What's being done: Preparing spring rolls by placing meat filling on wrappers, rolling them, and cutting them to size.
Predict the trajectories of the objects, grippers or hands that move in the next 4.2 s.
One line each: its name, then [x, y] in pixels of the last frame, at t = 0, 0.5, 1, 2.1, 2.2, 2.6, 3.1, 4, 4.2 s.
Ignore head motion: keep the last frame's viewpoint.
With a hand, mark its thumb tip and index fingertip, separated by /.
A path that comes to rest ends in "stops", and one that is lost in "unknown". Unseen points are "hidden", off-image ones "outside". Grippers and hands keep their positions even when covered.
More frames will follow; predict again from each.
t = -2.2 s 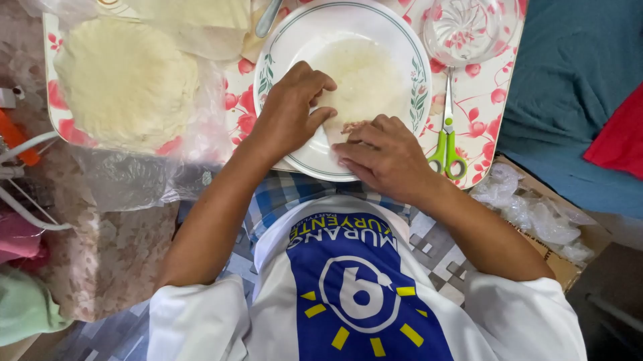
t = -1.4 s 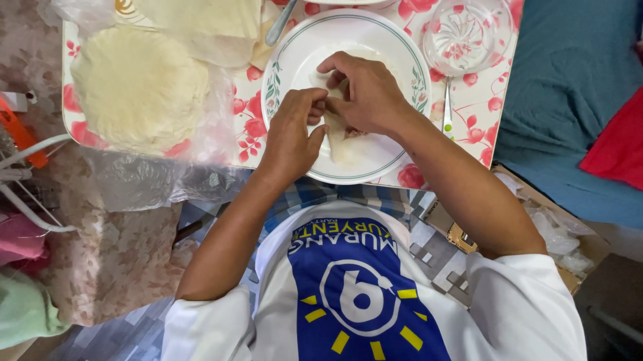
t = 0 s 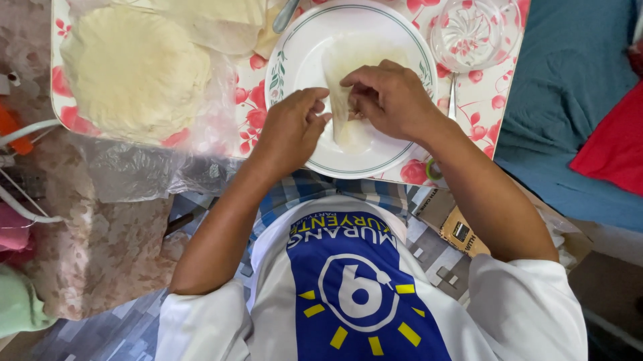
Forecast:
spring roll wrapper with meat filling: [352, 90] [358, 93] [357, 94] [360, 96] [363, 95] [367, 97] [363, 105] [365, 95] [366, 94]
left hand: [327, 115]/[327, 94] [330, 132]/[335, 109] [340, 148]/[332, 113] [331, 118]/[336, 118] [331, 118]/[335, 117] [341, 116]/[339, 114] [419, 78]/[437, 70] unknown
right hand: [360, 98]/[345, 83] [362, 95]/[356, 85] [354, 97]/[351, 93] [377, 78]/[371, 48] [397, 67]/[392, 37] [395, 88]/[400, 50] [400, 84]/[392, 52] [394, 100]/[404, 54] [394, 98]/[401, 54]

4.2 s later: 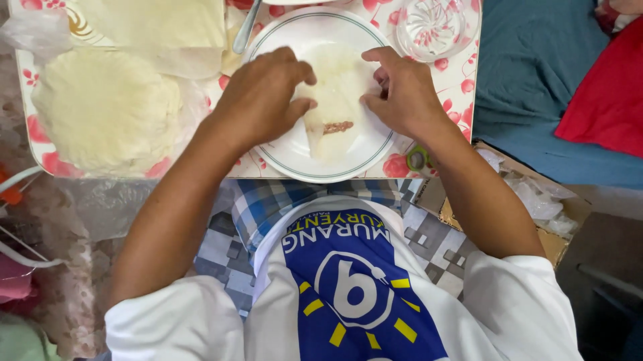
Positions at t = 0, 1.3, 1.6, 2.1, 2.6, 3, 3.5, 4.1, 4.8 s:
spring roll wrapper with meat filling: [336, 100] [318, 107] [318, 107] [321, 105] [327, 105] [326, 103] stops
left hand: [312, 100]/[310, 80] [321, 143]/[319, 106] [319, 134]/[310, 93] [317, 126]/[319, 83] [320, 123]/[322, 96] [310, 106]/[319, 87] [315, 111]/[318, 100] [317, 118]/[319, 102] [314, 125]/[318, 108]
right hand: [364, 100]/[364, 57] [324, 105]/[320, 63] [320, 112]/[311, 71] [325, 106]/[308, 68] [344, 93]/[336, 70] [338, 95]/[335, 73] [346, 111]/[339, 95] [344, 142]/[346, 142] [344, 134]/[342, 129]

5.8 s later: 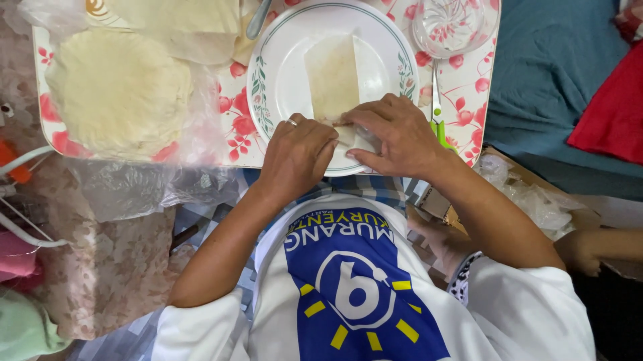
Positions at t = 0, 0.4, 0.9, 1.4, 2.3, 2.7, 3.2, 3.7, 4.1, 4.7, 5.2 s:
left hand: [332, 141]/[335, 139] [331, 124]/[334, 122] [323, 122]/[325, 99] [318, 110]/[320, 91] [313, 111]/[317, 102] [325, 119]/[325, 112] [324, 126]/[327, 111] [327, 125]/[330, 119] [319, 128]/[316, 93] [310, 121]/[313, 107] [306, 125]/[308, 108]
right hand: [348, 147]/[345, 121] [354, 126]/[349, 119] [361, 115]/[352, 111] [357, 108]/[349, 98] [343, 120]/[341, 115] [338, 121]/[339, 113] [339, 119]/[338, 114] [357, 126]/[350, 110] [341, 115]/[335, 88] [348, 109]/[342, 88] [329, 117]/[326, 98]

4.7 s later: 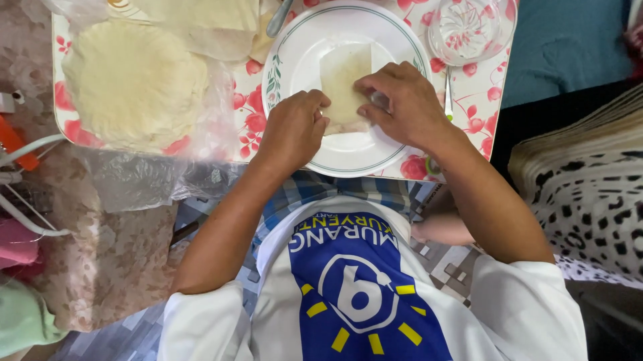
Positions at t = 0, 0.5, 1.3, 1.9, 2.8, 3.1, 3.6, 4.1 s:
left hand: [323, 121]/[326, 107] [319, 124]/[322, 107] [324, 120]/[339, 102] [329, 130]/[335, 102] [324, 119]/[327, 102] [328, 118]/[335, 106] [349, 125]/[342, 121] [351, 123]/[350, 116]
right hand: [362, 111]/[357, 90] [343, 117]/[341, 98] [349, 121]/[348, 115] [344, 130]/[344, 112] [357, 118]/[348, 93] [355, 114]/[349, 87] [358, 104]/[357, 84] [369, 115]/[363, 110]

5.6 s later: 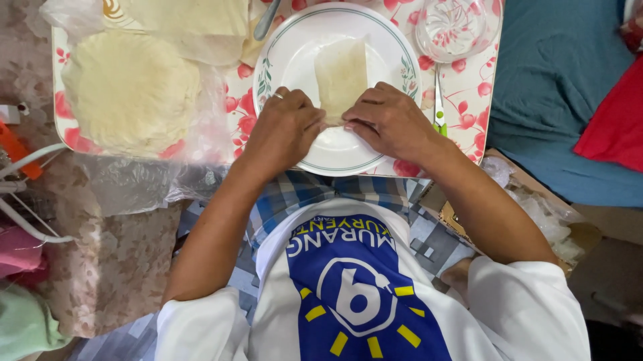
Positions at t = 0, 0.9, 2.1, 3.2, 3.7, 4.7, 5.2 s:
left hand: [319, 121]/[324, 117] [322, 120]/[325, 117] [333, 124]/[336, 121] [325, 115]/[333, 117] [331, 127]/[334, 116] [335, 112]/[332, 112] [337, 118]/[335, 114]
right hand: [349, 122]/[344, 117] [348, 119]/[345, 113] [367, 124]/[358, 118] [355, 123]/[353, 115] [356, 122]/[349, 118] [355, 123]/[359, 113] [353, 125]/[358, 112]

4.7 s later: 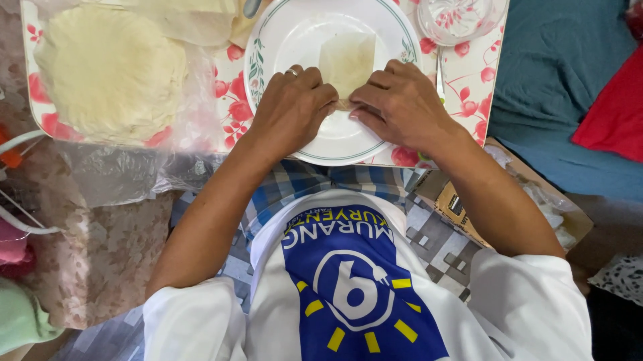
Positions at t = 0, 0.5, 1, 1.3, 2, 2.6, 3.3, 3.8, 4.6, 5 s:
spring roll wrapper with meat filling: [347, 72] [345, 71] [345, 67] [341, 64] [345, 65] [349, 64] [348, 63] [347, 62] [347, 59] [347, 57]
left hand: [333, 99]/[329, 99] [335, 105]/[332, 101] [332, 99]/[333, 96] [332, 98]/[332, 96] [338, 96]/[337, 92] [340, 91]/[340, 87] [336, 92]/[340, 90] [335, 91]/[335, 88] [336, 82]/[335, 81] [338, 85]/[338, 71]
right hand: [353, 111]/[357, 101] [351, 113]/[357, 99] [353, 98]/[349, 96] [353, 98]/[350, 86] [352, 97]/[349, 91] [359, 93]/[355, 89] [353, 95]/[351, 87] [355, 93]/[355, 67] [355, 85]/[353, 78] [357, 84]/[355, 75]

